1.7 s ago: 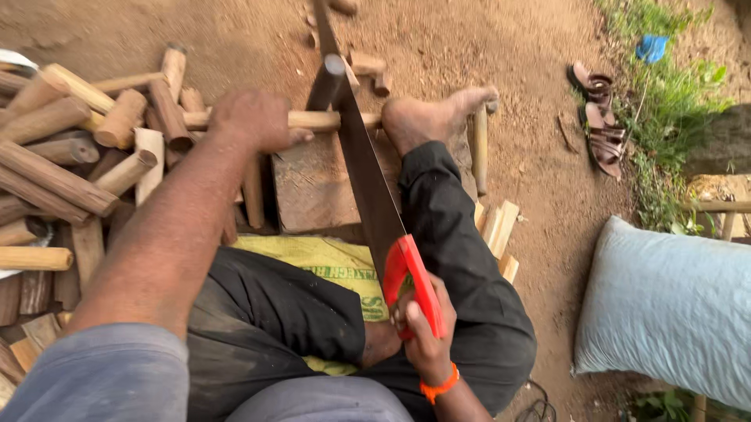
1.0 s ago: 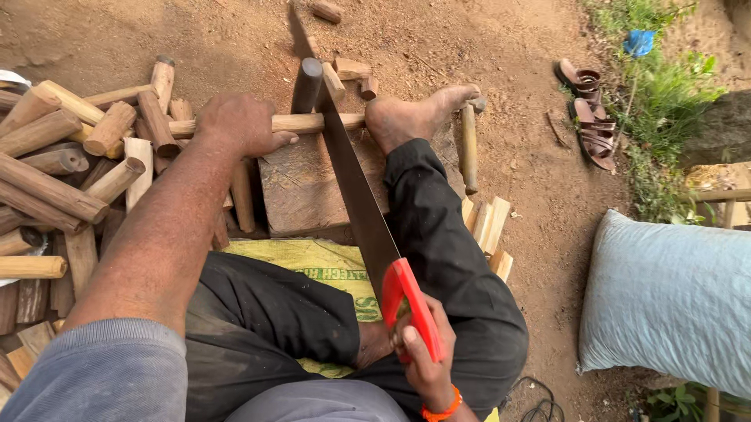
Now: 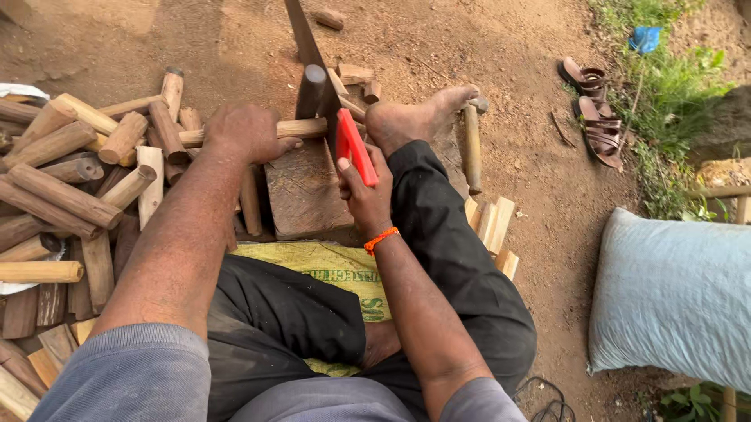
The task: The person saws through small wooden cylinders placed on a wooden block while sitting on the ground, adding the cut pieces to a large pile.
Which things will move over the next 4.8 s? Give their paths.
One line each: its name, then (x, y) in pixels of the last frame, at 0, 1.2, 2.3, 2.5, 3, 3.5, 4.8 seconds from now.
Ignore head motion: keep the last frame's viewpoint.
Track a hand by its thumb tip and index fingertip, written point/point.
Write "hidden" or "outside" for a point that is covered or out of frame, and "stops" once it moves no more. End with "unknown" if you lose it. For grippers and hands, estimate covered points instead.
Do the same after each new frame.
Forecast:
hand saw with red handle: (329, 100) (474, 156) (480, 189) (486, 185) (481, 179) (488, 171) (459, 135)
long light wooden stick: (261, 132) (281, 151) (293, 164) stops
short wooden cylinder: (357, 121) (357, 121) (358, 91) (363, 86) (360, 88) (270, 38) hidden
left hand: (302, 148)/(267, 132) (255, 172)/(243, 156) (336, 133)/(328, 117) (337, 135)/(331, 121) (335, 123)/(334, 110) (229, 56)/(217, 43) (305, 346)/(287, 317)
right hand: (346, 165)/(353, 152) (536, 277)/(519, 248) (564, 309)/(530, 276) (567, 300)/(531, 264) (553, 281)/(524, 257) (548, 285)/(525, 260) (508, 253)/(498, 237)

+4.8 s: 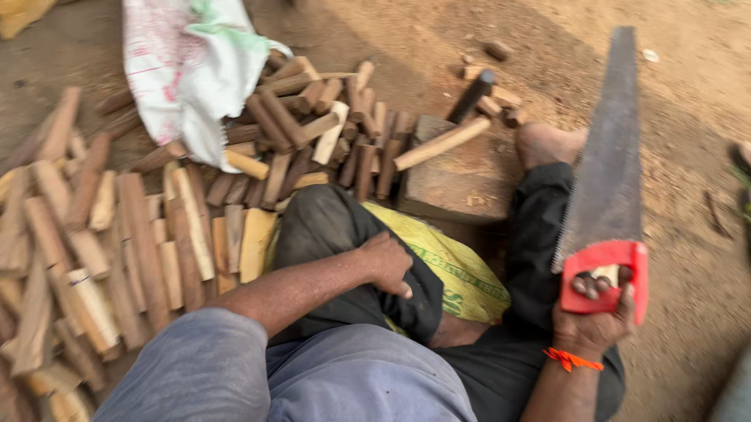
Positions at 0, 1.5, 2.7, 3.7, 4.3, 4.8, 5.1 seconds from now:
hand saw with red handle: (608, 182) (499, 184) (502, 134) (518, 133) (518, 133) (521, 131) (507, 113)
long light wooden stick: (442, 143) (472, 127) (476, 130) stops
left hand: (408, 295)/(400, 270) (477, 120)/(443, 133) (487, 121)/(460, 120) (487, 122)/(457, 126) (489, 125)/(453, 132) (488, 127)/(453, 132) (488, 121)/(452, 131)
right hand: (635, 291)/(628, 274) (495, 280)/(514, 259) (494, 191)/(522, 165) (615, 216)/(675, 154) (549, 269)/(588, 256) (543, 198)/(548, 185) (493, 191)/(521, 150)

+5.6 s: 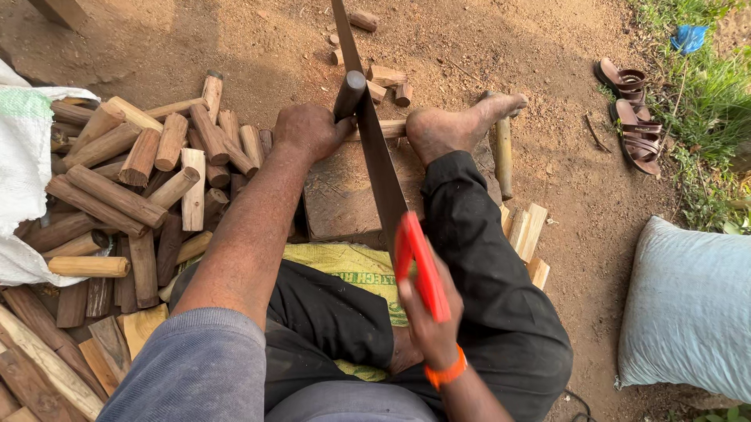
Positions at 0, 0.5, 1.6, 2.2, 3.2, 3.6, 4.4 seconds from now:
hand saw with red handle: (384, 176) (387, 176) (378, 116) (362, 96) (381, 118) (396, 183) (380, 72)
left hand: (356, 122)/(323, 143) (364, 127)/(327, 147) (355, 129)/(322, 148) (351, 144)/(330, 142) (359, 148)/(329, 146) (362, 148)/(329, 143) (366, 143)/(358, 141)
right hand: (402, 276)/(422, 236) (397, 269)/(417, 233) (384, 194)/(399, 165) (374, 166)/(388, 142) (393, 194)/(405, 171) (407, 270)/(422, 238) (383, 139)/(392, 128)

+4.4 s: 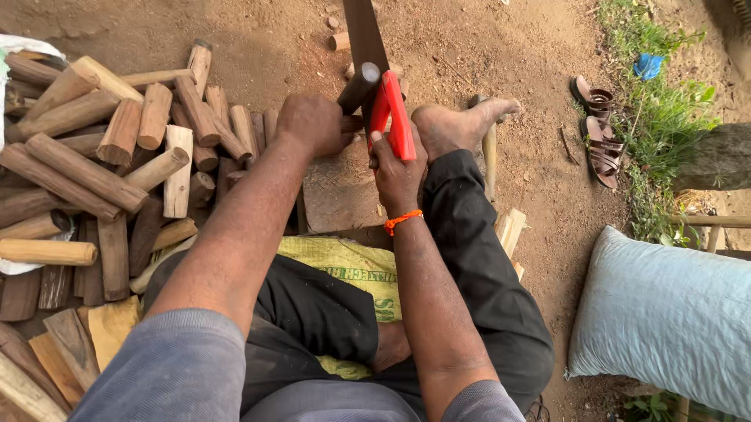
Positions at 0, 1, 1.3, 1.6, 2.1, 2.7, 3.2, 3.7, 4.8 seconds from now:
hand saw with red handle: (375, 64) (391, 192) (364, 73) (392, 188) (384, 139) (376, 148) (372, 109) (368, 55) (368, 53)
left hand: (353, 137)/(342, 134) (346, 132)/(344, 139) (345, 136)/(332, 139) (348, 137)/(316, 137) (350, 138)/(318, 139) (349, 131)/(308, 136) (350, 125)/(319, 127) (356, 139)/(336, 142) (352, 133)/(347, 140)
right hand: (376, 137)/(385, 125) (411, 303)/(425, 266) (368, 147)/(378, 131) (408, 288)/(420, 256) (396, 233)/(407, 208) (393, 248)/(404, 222) (384, 200)/(395, 182) (374, 119)/(375, 119) (372, 116)/(378, 106)

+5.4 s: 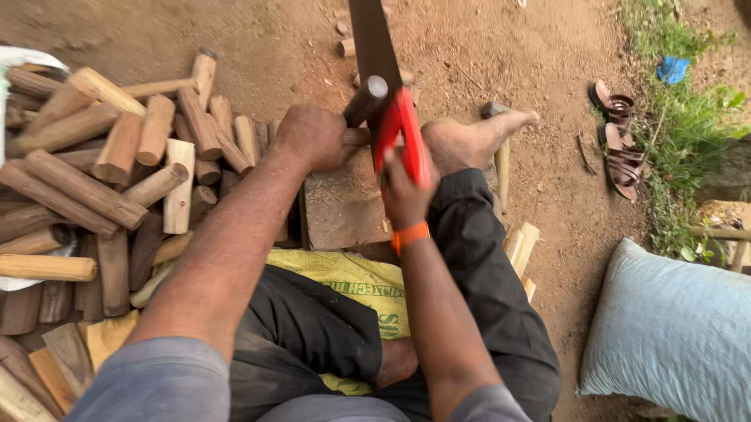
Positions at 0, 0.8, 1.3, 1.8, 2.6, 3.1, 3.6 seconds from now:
hand saw with red handle: (384, 80) (378, 73) (380, 53) (387, 95) (389, 94) (385, 65) (398, 82)
left hand: (369, 140)/(335, 143) (361, 136)/(345, 138) (368, 137)/(352, 140) (362, 145)/(329, 145) (365, 140)/(342, 140) (370, 141)/(362, 144) (374, 143)/(339, 146)
right hand: (389, 156)/(399, 148) (390, 156)/(396, 152) (387, 133)/(392, 126) (393, 184)/(398, 174) (400, 174)/(404, 160) (402, 136)/(401, 120) (409, 163)/(409, 157)

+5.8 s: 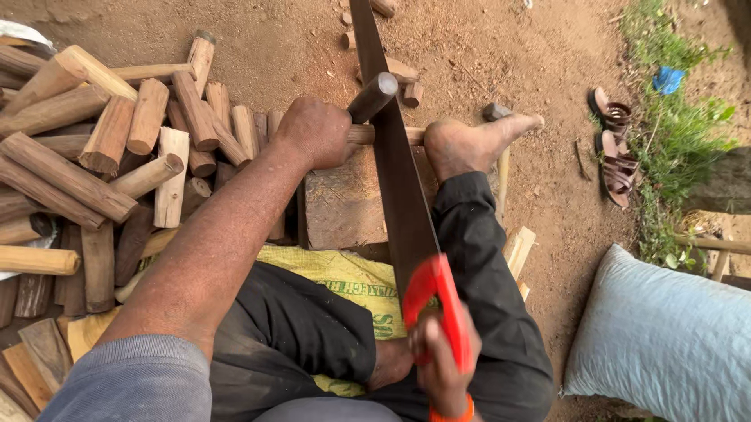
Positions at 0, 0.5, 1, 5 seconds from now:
hand saw with red handle: (404, 199) (399, 183) (394, 114) (405, 93)
left hand: (361, 142)/(341, 143) (359, 143)/(358, 144) (359, 145)/(349, 142) (370, 145)/(343, 137)
right hand: (427, 304)/(432, 264) (421, 300)/(423, 272) (412, 190)/(409, 177) (413, 177)/(414, 169)

